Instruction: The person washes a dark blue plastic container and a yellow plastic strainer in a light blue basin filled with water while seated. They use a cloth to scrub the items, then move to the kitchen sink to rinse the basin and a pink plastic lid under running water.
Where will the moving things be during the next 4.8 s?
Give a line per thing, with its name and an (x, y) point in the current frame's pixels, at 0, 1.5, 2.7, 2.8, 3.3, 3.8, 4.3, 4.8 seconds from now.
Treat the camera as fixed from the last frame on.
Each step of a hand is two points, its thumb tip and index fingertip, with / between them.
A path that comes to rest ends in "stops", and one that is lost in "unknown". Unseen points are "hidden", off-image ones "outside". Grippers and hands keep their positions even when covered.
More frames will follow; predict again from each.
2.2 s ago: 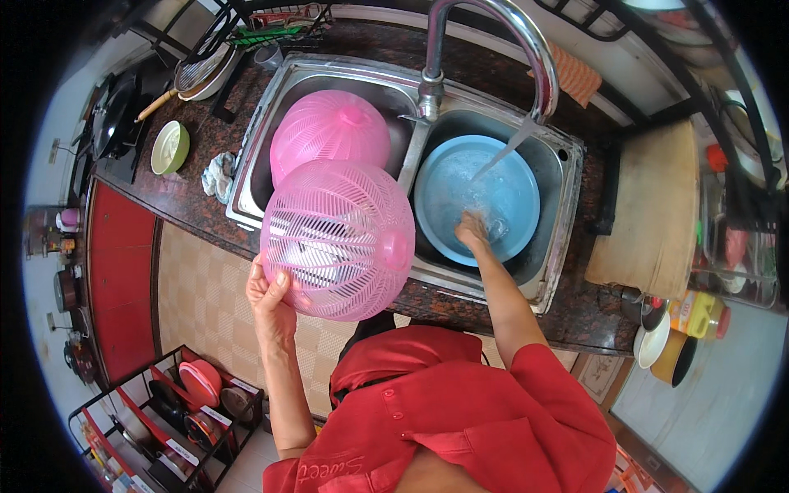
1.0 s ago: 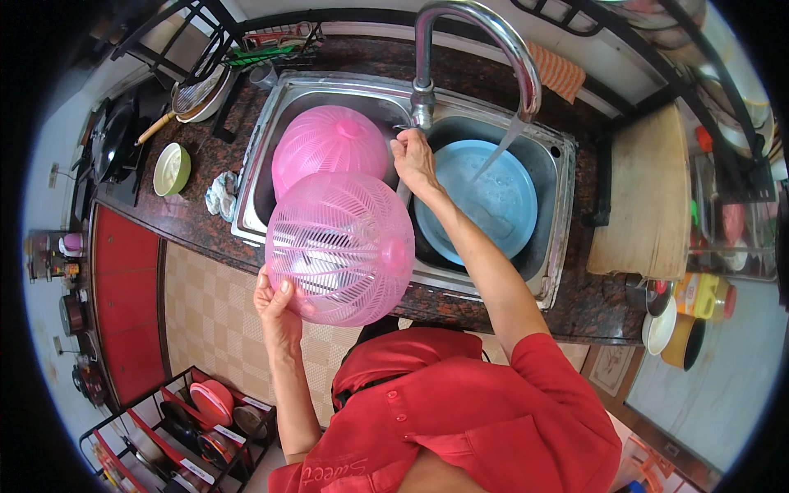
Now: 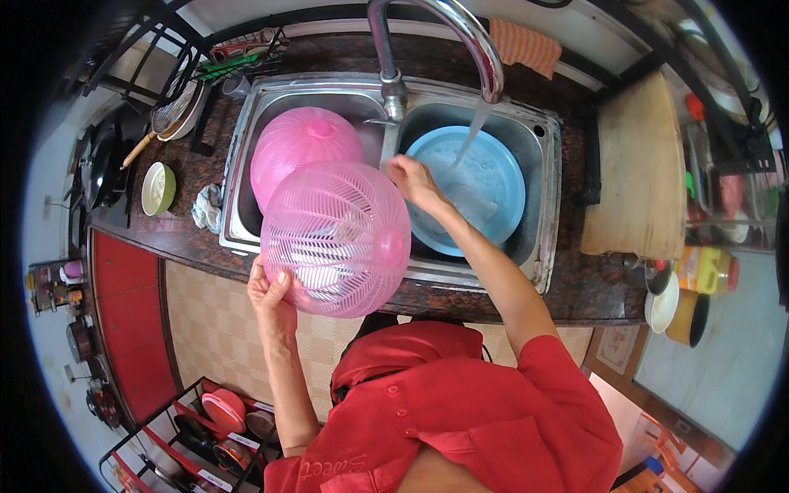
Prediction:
translucent pink mesh food cover: (335, 239) (285, 227) (278, 184) (280, 180) (292, 169) (290, 200) (404, 225) (450, 189)
silvery gray scrubbing cloth: (472, 205) (472, 205) (472, 205) (472, 205) (472, 205) (472, 205) (489, 214) (507, 217)
left hand: (284, 273)/(275, 253) (212, 270)/(222, 250) (221, 224)/(234, 209) (224, 218)/(237, 203) (233, 205)/(244, 192) (218, 231)/(234, 213) (336, 233)/(327, 208) (424, 190)/(418, 185)
right hand: (391, 171)/(390, 167) (376, 115)/(365, 127) (378, 116)/(366, 129) (379, 117)/(366, 128) (377, 108)/(364, 120) (420, 195)/(422, 194) (462, 226)/(463, 219) (509, 214)/(511, 207)

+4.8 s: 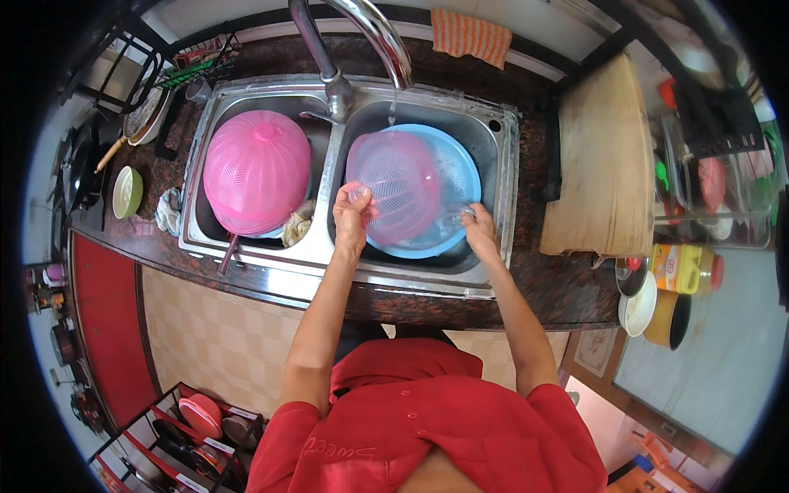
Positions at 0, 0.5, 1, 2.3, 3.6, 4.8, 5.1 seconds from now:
translucent pink mesh food cover: (394, 187) (411, 181) (417, 187) (422, 218) stops
silvery gray scrubbing cloth: (459, 216) (405, 198) (387, 193) (427, 187) (413, 185) (424, 179) (425, 168)
left hand: (367, 189)/(362, 185) (399, 194)/(393, 186) (401, 212)/(399, 197) (390, 218)/(394, 218) stops
right hand: (464, 213)/(467, 206) (411, 216)/(410, 202) (397, 209)/(391, 194) (418, 189)/(425, 189) (417, 183)/(434, 175) (430, 183)/(438, 176) (434, 170)/(440, 166)

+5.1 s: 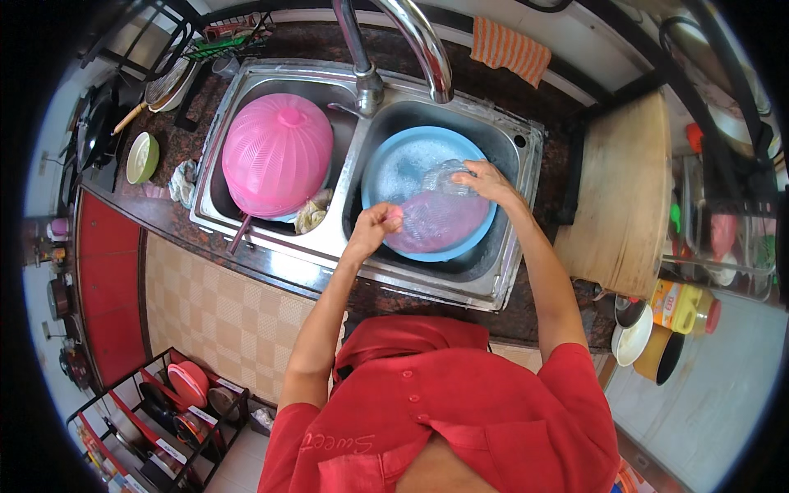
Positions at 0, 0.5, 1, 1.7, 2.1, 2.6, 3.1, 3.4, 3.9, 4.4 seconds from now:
translucent pink mesh food cover: (436, 221) (444, 206) (434, 205) (424, 200) (433, 216) (438, 227) (438, 225) (439, 220) (424, 209) (422, 205)
silvery gray scrubbing cloth: (448, 177) (472, 155) (423, 192) (420, 195) (438, 201) (452, 210) (443, 211) (462, 186) (435, 180) (442, 182)
left hand: (403, 221)/(404, 216) (430, 217)/(432, 209) (418, 225)/(415, 201) (408, 221)/(409, 207) (418, 233)/(418, 208) (409, 225)/(416, 229) (409, 221)/(415, 225) (401, 229)/(408, 228) (414, 198)/(417, 193) (397, 203)/(405, 197)
right hand: (454, 177)/(460, 173) (477, 164)/(479, 151) (423, 203)/(419, 189) (427, 183)/(434, 153) (421, 196)/(417, 172) (430, 186)/(443, 190) (426, 186)/(434, 193) (449, 155)/(457, 167) (423, 197)/(429, 175) (419, 198)/(423, 176)

